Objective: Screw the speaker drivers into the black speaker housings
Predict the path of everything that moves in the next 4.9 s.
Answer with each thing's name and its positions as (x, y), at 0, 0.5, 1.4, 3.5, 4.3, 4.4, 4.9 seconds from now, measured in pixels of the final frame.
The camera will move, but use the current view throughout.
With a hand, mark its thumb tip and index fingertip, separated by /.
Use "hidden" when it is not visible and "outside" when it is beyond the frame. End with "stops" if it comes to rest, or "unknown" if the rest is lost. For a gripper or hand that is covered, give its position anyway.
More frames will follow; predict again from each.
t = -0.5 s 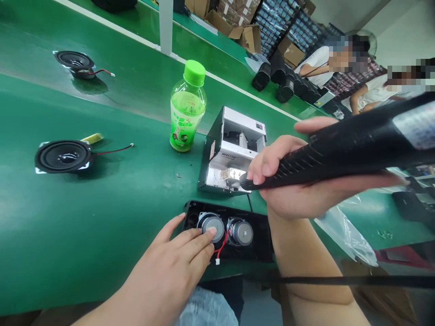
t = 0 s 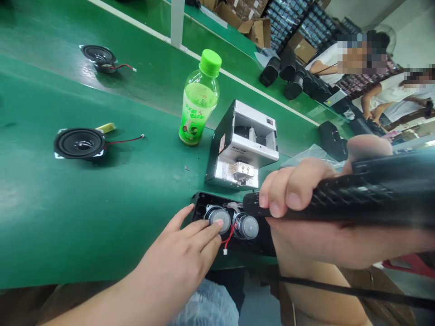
black electric screwdriver: (353, 193) (295, 193) hidden (294, 187) (396, 156) (379, 144) (385, 168)
left hand: (214, 243)/(221, 242) (215, 245)/(222, 242) (248, 122)/(256, 115) (213, 243)/(220, 236) (205, 245)/(220, 232) (200, 243)/(213, 218) (199, 239)/(195, 192)

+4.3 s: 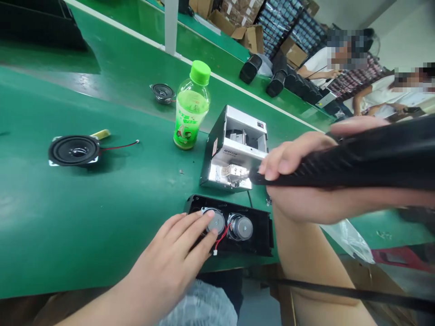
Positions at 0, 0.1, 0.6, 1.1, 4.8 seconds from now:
black electric screwdriver: (357, 159) (342, 149) (354, 170) (343, 139) (281, 180)
black speaker housing with two fitted drivers: (229, 226) (229, 226) (227, 228) (227, 227) (191, 80)
left hand: (200, 247)/(215, 234) (196, 246)/(207, 220) (195, 242)/(190, 195) (195, 241)/(191, 195) (185, 85)/(177, 77)

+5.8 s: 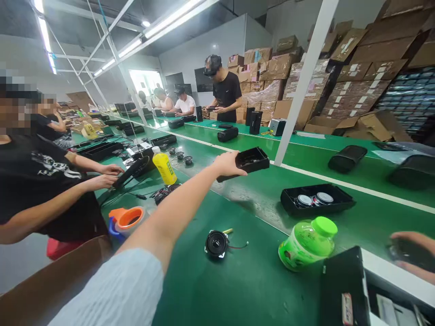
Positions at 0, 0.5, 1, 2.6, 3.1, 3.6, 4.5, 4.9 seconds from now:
black speaker housing: (246, 163) outside outside outside stops
speaker driver with red wire: (216, 244) (216, 244) (216, 244) hidden (204, 299) (204, 321) outside outside
yellow lighter: (228, 232) (228, 232) (228, 232) hidden (198, 270) (202, 297) (206, 317) (215, 229)
left hand: (243, 171)/(241, 162) outside outside unknown

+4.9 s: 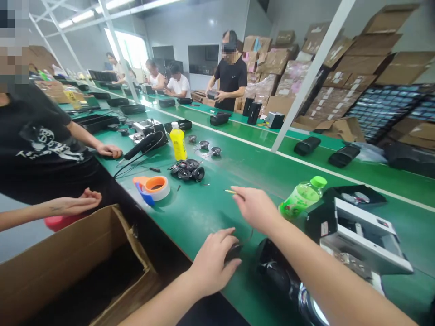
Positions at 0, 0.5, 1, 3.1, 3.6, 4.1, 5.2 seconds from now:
speaker driver with red wire: (232, 253) (221, 294) outside outside outside outside outside
yellow lighter: (232, 192) (217, 207) stops
left hand: (237, 262)/(240, 248) (217, 254)/(239, 273) outside outside (277, 252)/(278, 250) unknown

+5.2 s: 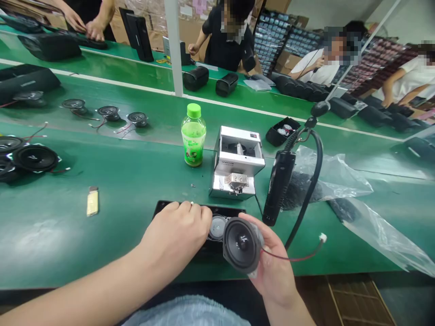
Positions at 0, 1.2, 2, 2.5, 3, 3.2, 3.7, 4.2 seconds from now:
black electric screwdriver: (279, 187) (279, 187) (279, 187) (279, 187) (279, 187) (279, 187) (279, 180) (346, 166)
speaker driver with red wire: (243, 244) (178, 227) (178, 222) (189, 221) (186, 223) (187, 223) (188, 225) (193, 220)
right hand: (259, 246)/(242, 217) (191, 240)/(174, 235) (218, 234)/(211, 229) (231, 239)/(231, 234) (305, 236)/(319, 206) (277, 200)/(281, 180) (271, 185)/(270, 181) (380, 175)/(317, 164)

